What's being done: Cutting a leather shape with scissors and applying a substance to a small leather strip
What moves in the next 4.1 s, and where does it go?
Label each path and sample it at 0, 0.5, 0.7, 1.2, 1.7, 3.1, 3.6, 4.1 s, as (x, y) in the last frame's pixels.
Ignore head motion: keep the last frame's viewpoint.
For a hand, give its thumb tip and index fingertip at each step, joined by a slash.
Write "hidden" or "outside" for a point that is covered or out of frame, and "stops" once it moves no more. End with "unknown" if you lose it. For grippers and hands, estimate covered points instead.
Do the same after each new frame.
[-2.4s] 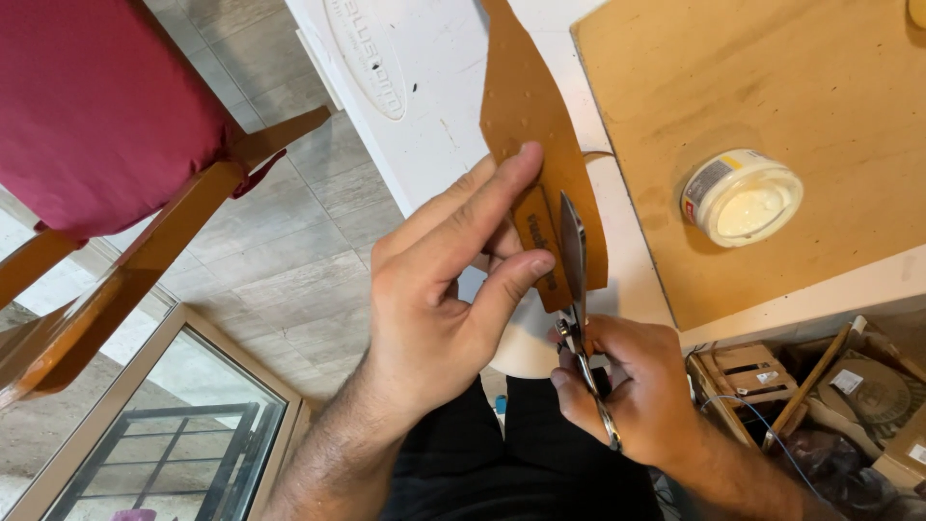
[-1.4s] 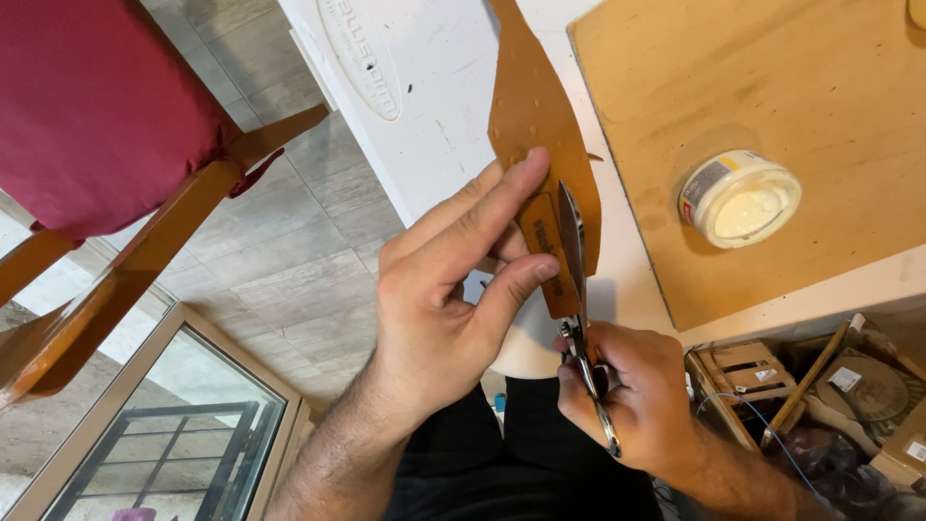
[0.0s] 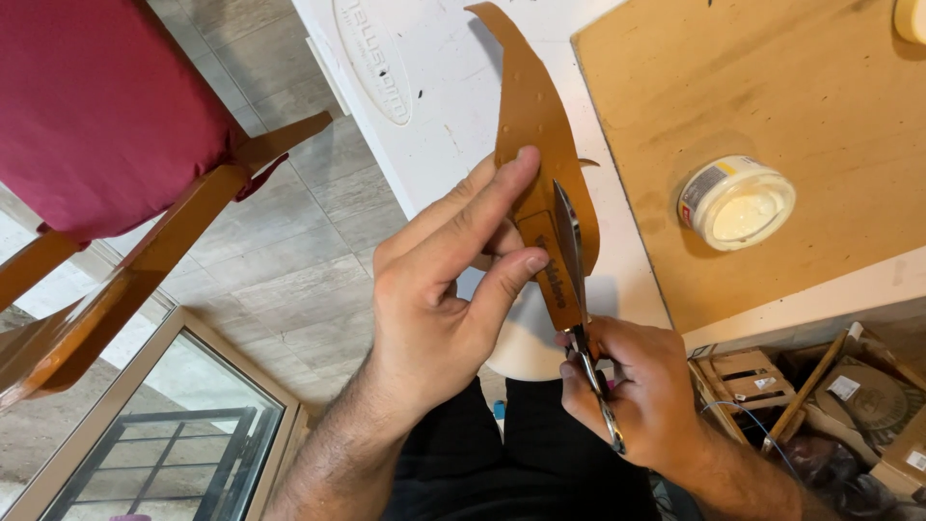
large metal scissors: (579, 321) (573, 328) (575, 329) (581, 326) (581, 327) (591, 318) (592, 300) (590, 302)
large brown leather piece: (541, 145) (537, 153) (543, 160) (552, 165) (555, 161) (572, 154) (608, 155) (614, 166)
small stamped leather strip: (550, 269) (549, 281) (551, 284) (555, 292) (555, 293) (569, 288) (585, 278) (575, 288)
left hand: (545, 243)/(523, 160) (530, 242)/(506, 170) (527, 234)/(491, 160) (541, 242)/(507, 169) (542, 242)/(511, 166) (555, 242)/(529, 158) (577, 227)/(574, 239) (577, 236)/(571, 264)
right hand: (566, 365)/(563, 348) (560, 366)/(561, 353) (556, 368)/(556, 353) (565, 363)/(573, 364) (564, 365)/(578, 369) (570, 356)/(580, 351) (561, 343)/(576, 350) (562, 342)/(578, 348)

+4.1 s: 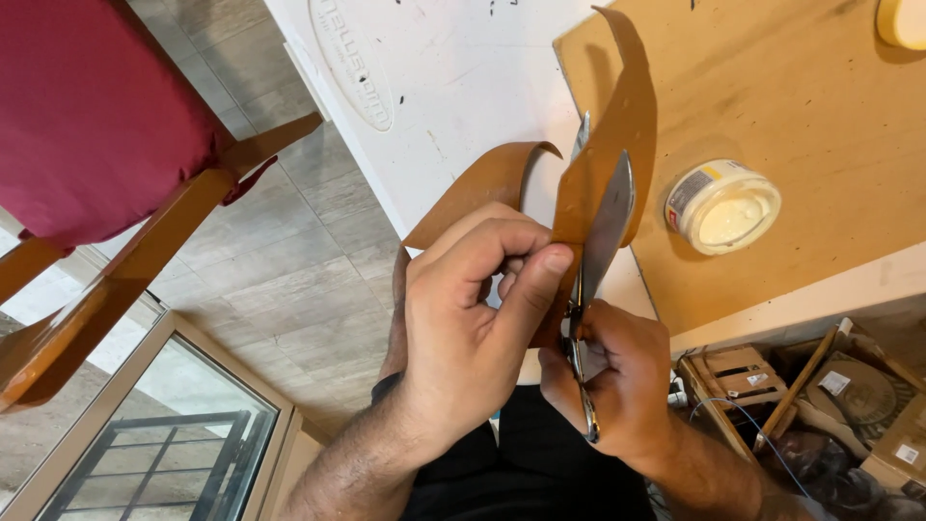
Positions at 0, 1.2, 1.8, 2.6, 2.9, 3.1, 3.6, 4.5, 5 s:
large metal scissors: (577, 307) (575, 334) (577, 315) (584, 320) (580, 319) (582, 321) (586, 324) (581, 321) (664, 313)
large brown leather piece: (596, 174) (591, 249) (630, 223) (617, 249) (612, 253) (613, 253) (619, 252) (621, 254) (590, 150)
small stamped leather strip: (558, 297) (535, 280) (520, 270) (513, 269) (512, 269) (514, 269) (513, 274) (514, 278) (526, 206)
left hand: (560, 245)/(554, 272) (529, 281)/(515, 301) (567, 250)/(561, 258) (563, 257)/(549, 279) (561, 258)/(551, 275) (565, 256)/(559, 272) (562, 249)/(555, 275) (562, 257)/(551, 284) (483, 182)/(540, 170)
right hand: (550, 347)/(566, 353) (570, 375)/(576, 371) (553, 365)/(551, 349) (571, 365)/(577, 356) (573, 365)/(572, 348) (572, 365)/(570, 347) (571, 364)/(575, 348) (570, 361)/(573, 347) (615, 364)/(614, 329)

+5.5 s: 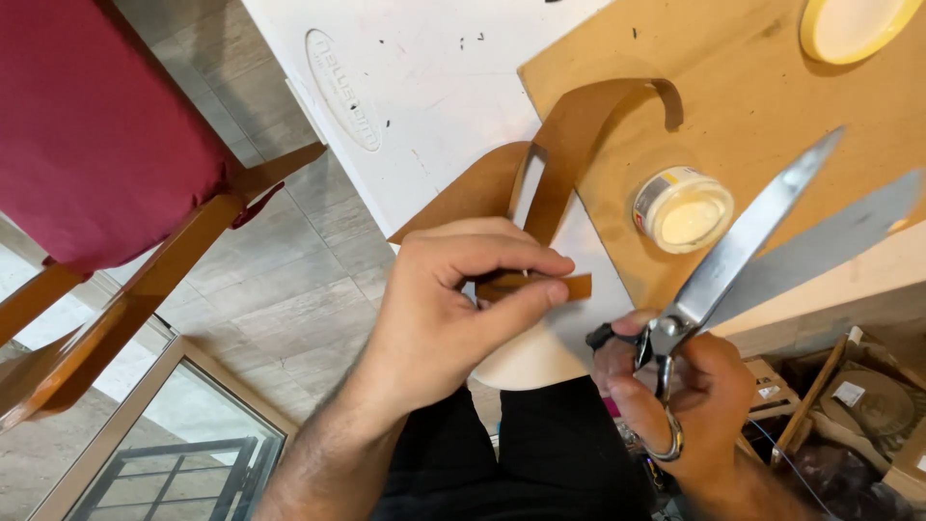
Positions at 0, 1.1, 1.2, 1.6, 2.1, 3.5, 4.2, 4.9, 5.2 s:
large metal scissors: (680, 321) (753, 318) (748, 314) (575, 338) (578, 330) (839, 308) (863, 194) stops
small stamped leather strip: (535, 288) (546, 305) (537, 300) (519, 272) (528, 265) (491, 229) (598, 181) (647, 114) (647, 114)
yellow jar lid: (857, 20) (857, 20) (857, 20) (857, 20) (857, 20) (857, 20) (857, 20) (858, 12) (765, 197)
left hand: (566, 286)/(572, 272) (600, 335)/(594, 315) (591, 323)/(589, 336) (564, 291)/(563, 304) (575, 274)/(564, 292) (530, 256)/(531, 254) (587, 222)/(584, 187) (681, 231)/(672, 177) (671, 242)/(670, 194)
right hand: (614, 381)/(618, 330) (610, 344)/(642, 308) (614, 347)/(639, 308) (549, 394)/(562, 394) (553, 377)/(563, 375) (743, 315)/(812, 302) (800, 257)/(888, 216) (789, 60)/outside (747, 220)/(815, 149)

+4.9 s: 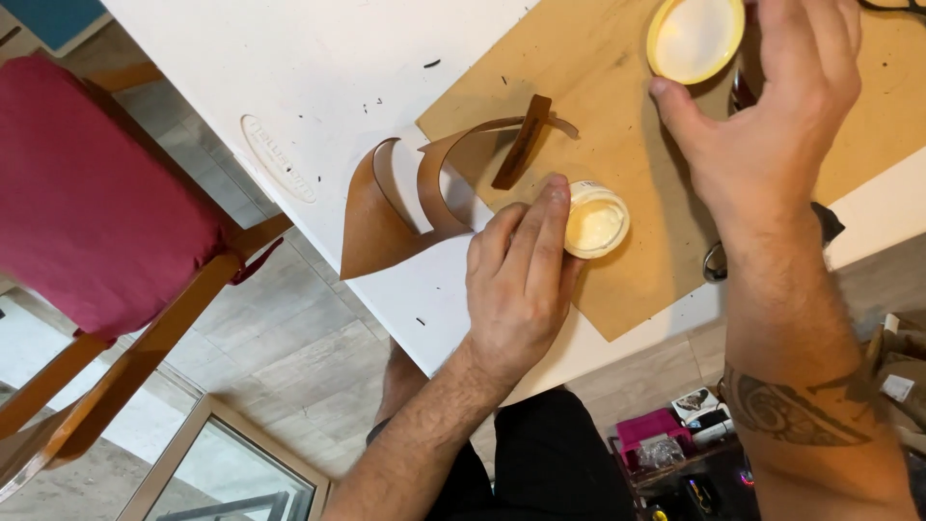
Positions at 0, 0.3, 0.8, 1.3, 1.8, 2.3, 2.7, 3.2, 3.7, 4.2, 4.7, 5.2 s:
small stamped leather strip: (522, 142) (522, 142) (522, 142) (522, 142) (526, 137) (590, 201) (610, 204) (612, 214) (614, 215) (630, 211) stops
small jar of cream: (592, 220) (593, 216) (638, 246) (646, 228) (669, 18) (680, 19) (680, 19) (680, 19) (680, 19) (680, 19) (819, 116) (760, 38)
yellow jar lid: (696, 35) (666, 197) (663, 253) (675, 232) (693, 11) (696, 10) (696, 10) (696, 10) (696, 10) (696, 10) (815, 104) (768, 14)
left hand: (582, 237)/(558, 192) (589, 248)/(561, 206) (636, 265)/(632, 251) (647, 236)/(650, 241) (540, 178)/(508, 146) (526, 242)/(535, 229) (583, 196)/(595, 189) (545, 311)/(539, 299) (641, 316)/(603, 252) (633, 118)/outside (884, 174)/outside outside/(721, 12)
right hand: (660, 79)/outside (663, 219)/(680, 151) (635, 277)/(689, 194) (669, 252)/(685, 194) (684, 63)/outside (662, 311)/(637, 321) (626, 329)/(661, 355) (621, 356)/(611, 358) (657, 385)/(647, 369) (698, 324)/(689, 318) (842, 165)/(790, 44) (744, 65)/outside

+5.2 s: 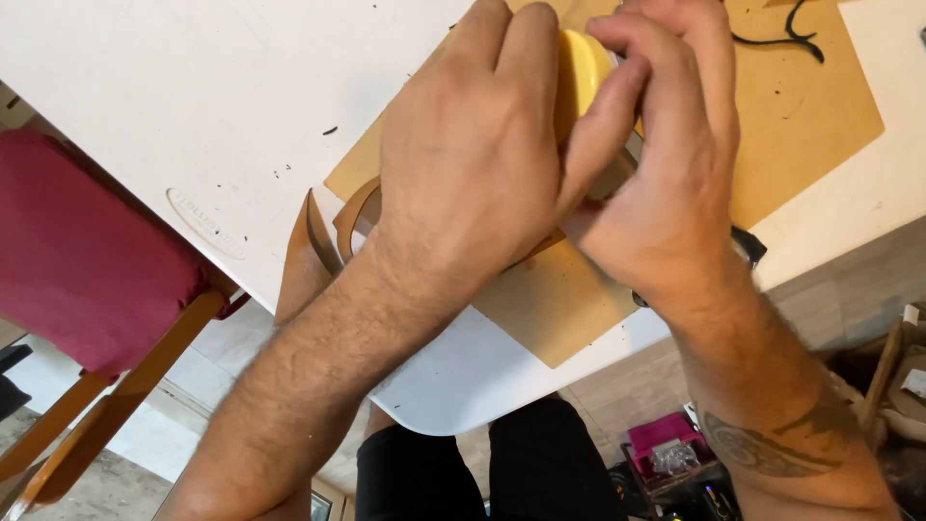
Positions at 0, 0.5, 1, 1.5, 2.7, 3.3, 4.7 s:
small jar of cream: (603, 90) (634, 196) (531, 245) (478, 204) (482, 187) stops
yellow jar lid: (579, 80) (473, 18) (466, 69) stops
left hand: (628, 62)/(533, 82) (486, 120)/(506, 37) (492, 269)/(500, 181) (478, 242)/(460, 155) (492, 302)/(494, 292) (489, 304)/(493, 288) (485, 309)/(481, 299)
right hand: (577, 122)/(593, 32) (582, 237)/(668, 130) (537, 286)/(577, 248) (578, 316)/(572, 288) (507, 284)/(502, 261) (552, 267)/(548, 234) (534, 285)/(513, 261)

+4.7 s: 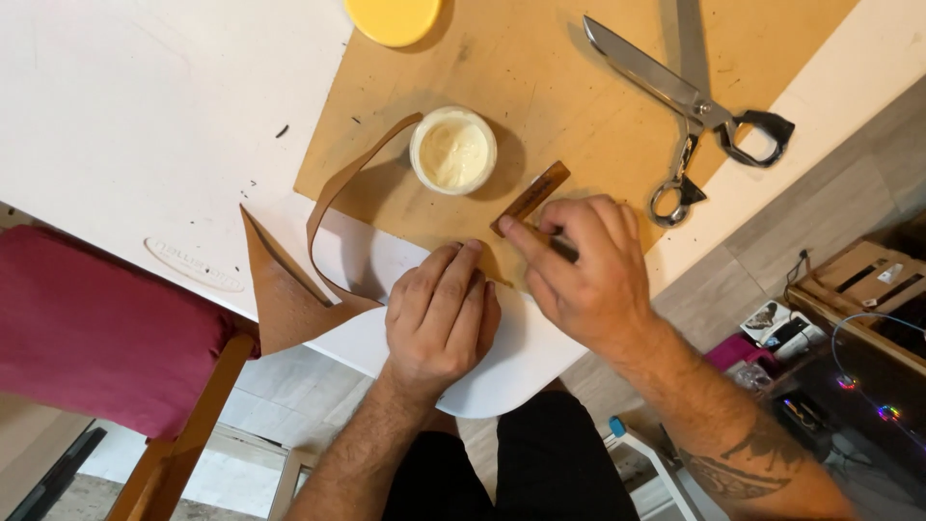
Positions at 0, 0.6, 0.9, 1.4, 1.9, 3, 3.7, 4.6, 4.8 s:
small stamped leather strip: (531, 198) (531, 198) (531, 198) (531, 198) (525, 199) (534, 229) (526, 236) (533, 225) (535, 225)
left hand: (491, 279)/(486, 271) (489, 281)/(484, 275) (498, 280)/(490, 271) (506, 277)/(494, 269) (489, 287)/(486, 281) (516, 295)/(501, 294) (518, 256)/(503, 241) (507, 280)/(505, 283) (509, 285)/(505, 288)
right hand: (537, 240)/(508, 222) (526, 235)/(508, 211) (550, 216)/(539, 174) (529, 226)/(532, 213) (526, 227)/(529, 220) (576, 229)/(555, 186) (547, 218)/(540, 180) (543, 275)/(540, 230) (546, 278)/(546, 231)

